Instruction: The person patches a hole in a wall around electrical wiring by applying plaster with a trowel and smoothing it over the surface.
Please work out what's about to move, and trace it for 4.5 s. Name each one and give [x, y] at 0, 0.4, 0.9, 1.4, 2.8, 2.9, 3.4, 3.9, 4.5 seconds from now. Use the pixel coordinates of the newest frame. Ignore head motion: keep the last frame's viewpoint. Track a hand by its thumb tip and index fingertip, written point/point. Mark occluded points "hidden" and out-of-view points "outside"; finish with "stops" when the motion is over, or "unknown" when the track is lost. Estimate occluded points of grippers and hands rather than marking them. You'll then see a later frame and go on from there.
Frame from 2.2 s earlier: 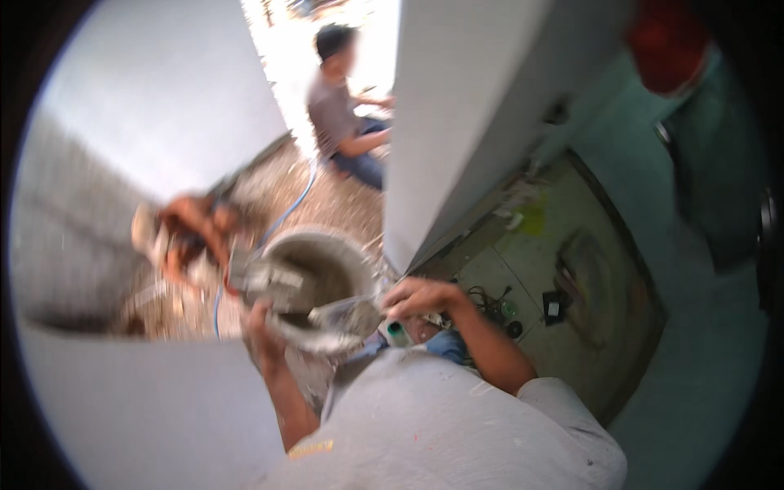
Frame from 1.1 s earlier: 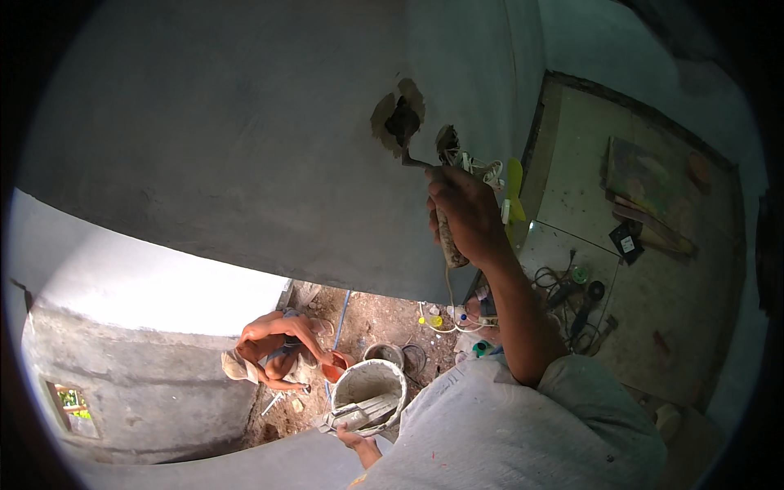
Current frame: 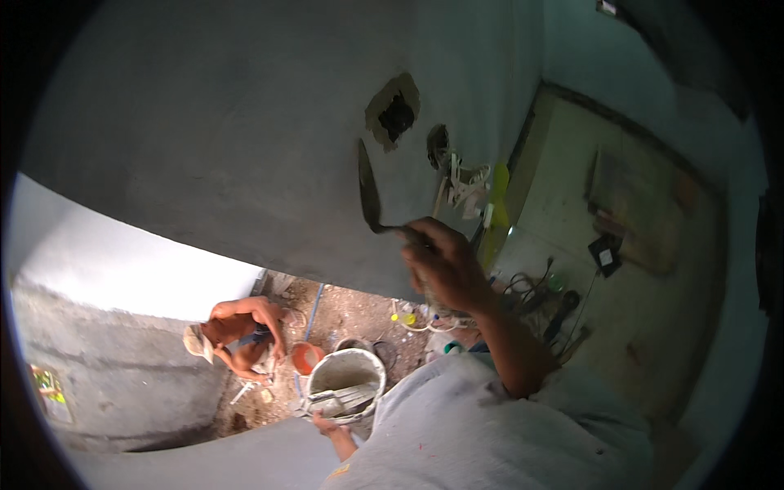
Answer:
pointed metal trowel: [370, 202] [425, 49] outside [267, 8] outside outside [369, 30] [359, 28] [392, 36]
plaster bucket: [345, 386] [350, 385] [377, 401] [382, 404] [386, 411] [385, 412] [384, 414] [376, 415] [371, 416]
plastering float: [336, 402] [334, 407] [359, 427] [367, 429] [372, 433] [372, 434] [372, 437] [362, 438] [359, 433]
left hand: [318, 409]/[320, 403] [328, 414]/[332, 403] [353, 432]/[356, 421] [360, 435]/[362, 422] [365, 440]/[367, 429] [365, 440]/[367, 430] [365, 444]/[366, 432] [358, 444]/[360, 432] [352, 447]/[353, 434]
right hand: [406, 249]/[403, 244] [463, 63]/[467, 67] outside outside outside outside [408, 14]/[424, 13] [392, 11]/[415, 9] [424, 25]/[440, 26]

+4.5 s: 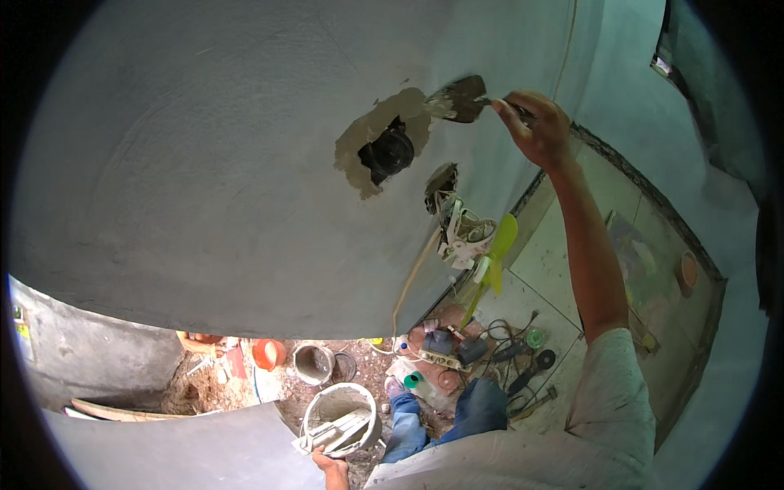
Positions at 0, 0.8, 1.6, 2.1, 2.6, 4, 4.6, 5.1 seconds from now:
pointed metal trowel: [462, 100] [446, 117] [451, 169] [439, 152] [447, 170] [466, 284] [447, 288] [398, 305]
plaster bucket: [341, 419] [342, 427] [342, 427] [342, 429] [339, 423] [327, 411] stops
plastering float: [327, 434] [333, 439] [333, 439] [332, 441] [329, 434] [319, 422] stops
left hand: [320, 446]/[320, 433] [323, 452]/[323, 440] [322, 452]/[322, 438] [321, 454]/[321, 441] [318, 448]/[318, 434] [307, 432]/[308, 421] stops
right hand: [494, 103]/[506, 105] [482, 116]/[493, 114] [483, 166]/[493, 164] [471, 152]/[482, 154] [477, 174]/[487, 174] [478, 329]/[459, 317] [449, 333]/[437, 319] [406, 351]/[404, 344]

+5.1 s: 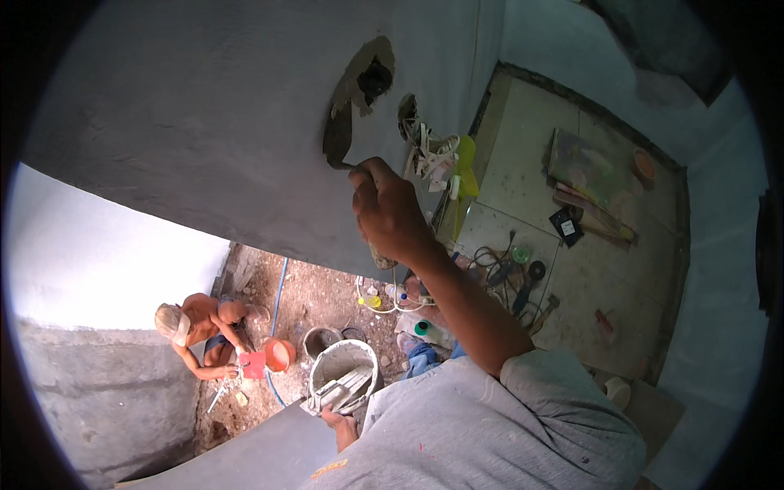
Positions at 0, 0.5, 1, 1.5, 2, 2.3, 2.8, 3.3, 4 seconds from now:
pointed metal trowel: [338, 140] [352, 139] [362, 130] [369, 167] [379, 182] [371, 164] [344, 138] [378, 152] [389, 170]
right hand: [360, 183]/[360, 185] [379, 173]/[376, 175] [380, 164]/[381, 165] [379, 202]/[379, 201] [392, 213]/[388, 216] [384, 198]/[376, 203] [356, 174]/[346, 185] [394, 186]/[385, 185] [413, 192]/[400, 208]

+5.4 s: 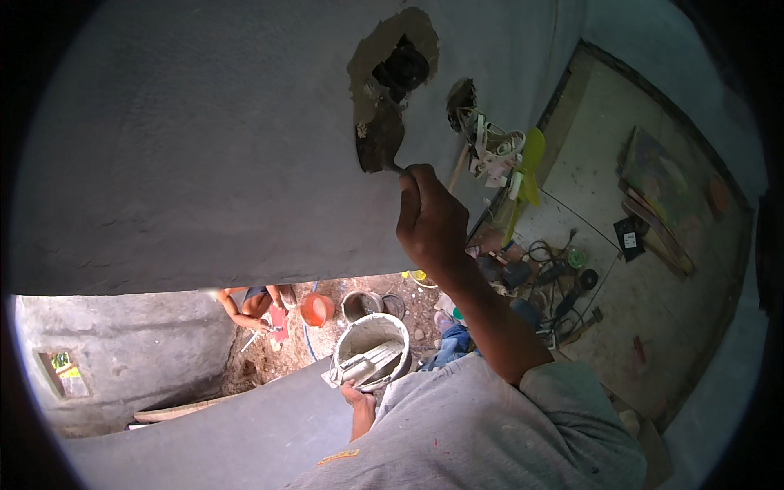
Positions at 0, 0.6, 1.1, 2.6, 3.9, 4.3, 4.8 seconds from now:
pointed metal trowel: [379, 141] [371, 131] [366, 135] [369, 137] [459, 151] [474, 279] [416, 362]
plastering float: [360, 366] [360, 368] [358, 366] [360, 359] [363, 360] [357, 357] [339, 355]
left hand: [352, 379]/[351, 368] [350, 380]/[350, 369] [350, 379]/[350, 367] [349, 374]/[352, 361] [348, 374]/[351, 362] [344, 374]/[337, 366] [332, 368]/[327, 362]
right hand: [405, 182]/[408, 179] [395, 185]/[398, 176] [382, 199]/[386, 181] [383, 203]/[386, 188] [460, 202]/[451, 194] [500, 302]/[495, 304] [445, 358]/[444, 346]

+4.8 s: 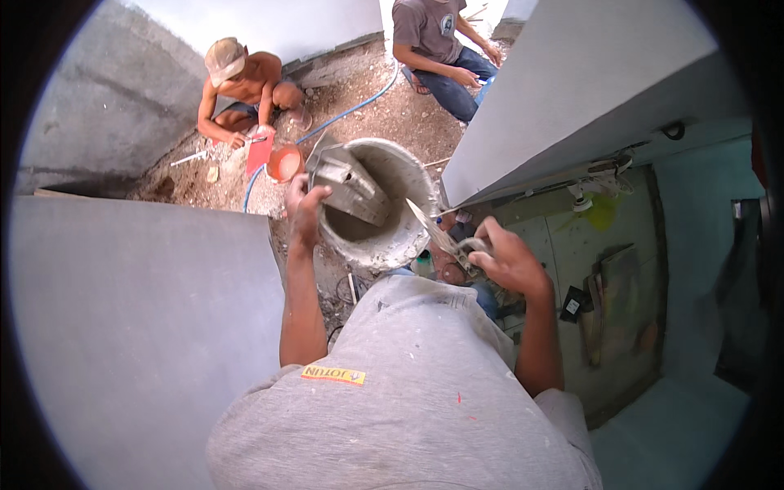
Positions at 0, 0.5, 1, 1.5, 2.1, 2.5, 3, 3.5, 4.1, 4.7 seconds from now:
pointed metal trowel: [439, 236] [401, 232] [392, 241] [388, 228] [466, 220] [607, 162] [623, 100] [622, 84] [623, 94] [624, 81]
plaster bucket: [375, 203] [385, 196] [386, 193] [389, 191] [362, 195] [346, 226] [341, 247] hidden hidden [338, 241]
plastering float: [345, 181] [364, 161] [367, 153] [367, 150] [332, 191] [324, 232] [320, 256] hidden hidden [318, 249]
left hand: [326, 189]/[321, 181] [351, 165]/[344, 154] [356, 163]/[349, 150] [352, 160]/[348, 147] [315, 199]/[321, 185] [310, 233]/[310, 225] [309, 257]/[307, 249] unknown
right hand: [477, 249]/[480, 239] [426, 231]/[428, 224] [413, 235]/[425, 231] [427, 232]/[430, 239] [501, 243]/[480, 240] [611, 196]/[594, 194] [616, 141]/[611, 134] [608, 120]/[612, 117] [623, 129]/[614, 121] [620, 117]/[619, 114]

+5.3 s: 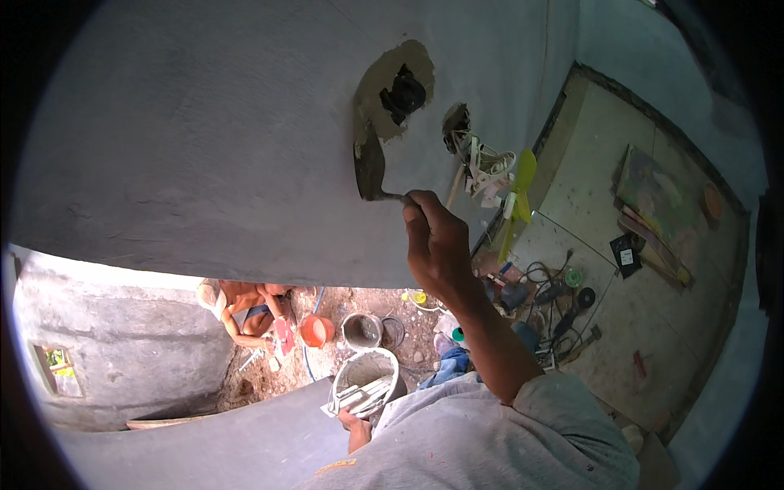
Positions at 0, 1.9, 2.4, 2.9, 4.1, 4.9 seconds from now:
pointed metal trowel: [370, 169] [394, 157] [366, 140] [365, 149] [442, 193] [420, 60]
right hand: [406, 211]/[406, 203] [405, 223]/[385, 221] [379, 193]/[353, 200] [379, 199]/[354, 206] [451, 232]/[432, 234] [458, 87]/[456, 99]

